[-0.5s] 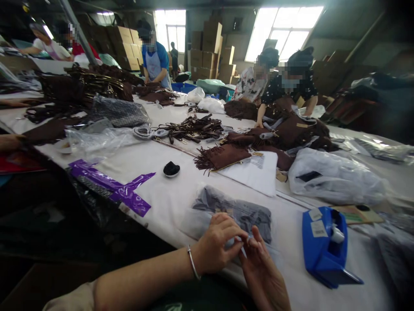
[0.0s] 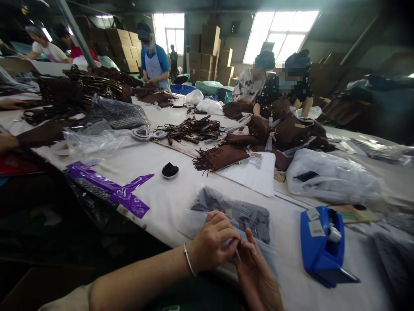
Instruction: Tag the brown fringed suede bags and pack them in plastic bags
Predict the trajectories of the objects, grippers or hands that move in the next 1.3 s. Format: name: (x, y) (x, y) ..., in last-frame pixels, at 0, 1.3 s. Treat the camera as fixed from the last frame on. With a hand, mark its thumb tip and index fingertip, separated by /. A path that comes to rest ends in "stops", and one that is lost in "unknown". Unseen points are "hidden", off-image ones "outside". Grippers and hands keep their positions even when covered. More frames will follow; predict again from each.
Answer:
left hand: (238, 239)/(240, 243) (227, 246)/(227, 247)
right hand: (255, 247)/(249, 232) (237, 244)/(237, 247)

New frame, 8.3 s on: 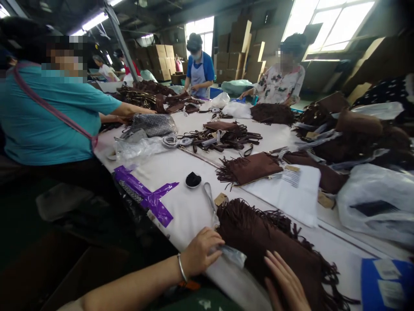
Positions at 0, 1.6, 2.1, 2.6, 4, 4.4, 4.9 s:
brown fringed suede bag: (275, 251) (276, 247) (277, 252) (285, 256) hidden (267, 243) (266, 241)
left hand: (223, 255)/(227, 244) (204, 221)/(208, 223) (229, 246)/(232, 248) (238, 223)/(240, 224) (241, 196)/(255, 211) (212, 220)/(231, 229) (225, 217)/(233, 217)
right hand: (270, 284)/(268, 264) (278, 285)/(266, 263) (269, 277)/(258, 258) (268, 268)/(258, 249) unknown

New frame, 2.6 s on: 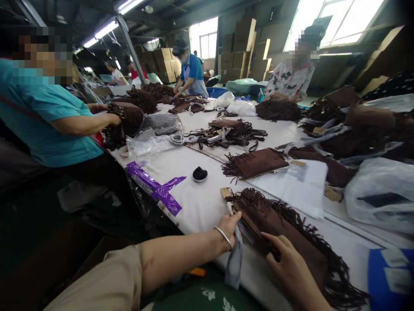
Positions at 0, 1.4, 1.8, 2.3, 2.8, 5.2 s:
brown fringed suede bag: (288, 240) hidden (270, 229) (270, 228) (265, 226) (281, 235)
left hand: (243, 212)/(244, 213) (245, 186)/(259, 199) (218, 209)/(235, 217) (230, 206)/(238, 207) (227, 200)/(232, 194) (244, 217)/(247, 205)

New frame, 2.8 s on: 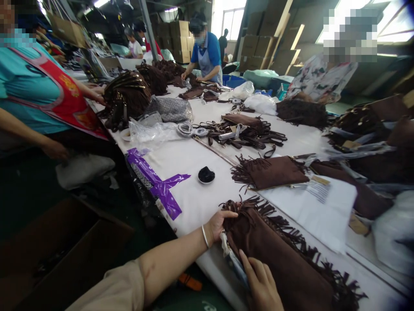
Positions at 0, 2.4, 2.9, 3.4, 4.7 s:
brown fringed suede bag: (281, 259) (303, 279) (297, 279) (300, 272) (276, 267)
left hand: (237, 216)/(243, 209) (257, 244)/(262, 228) outside outside (250, 200)/(245, 207)

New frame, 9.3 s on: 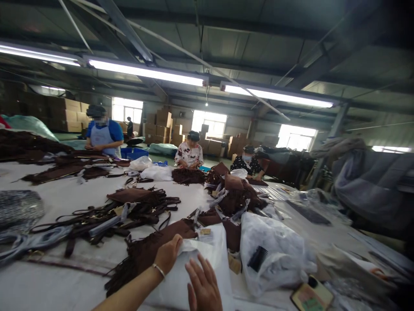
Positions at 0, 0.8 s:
clear plastic bag with printed text: (204, 263) (214, 282)
left hand: (180, 240)/(181, 246) (194, 298)/(189, 282)
right hand: (193, 286)/(187, 265) (257, 295)/(245, 286)

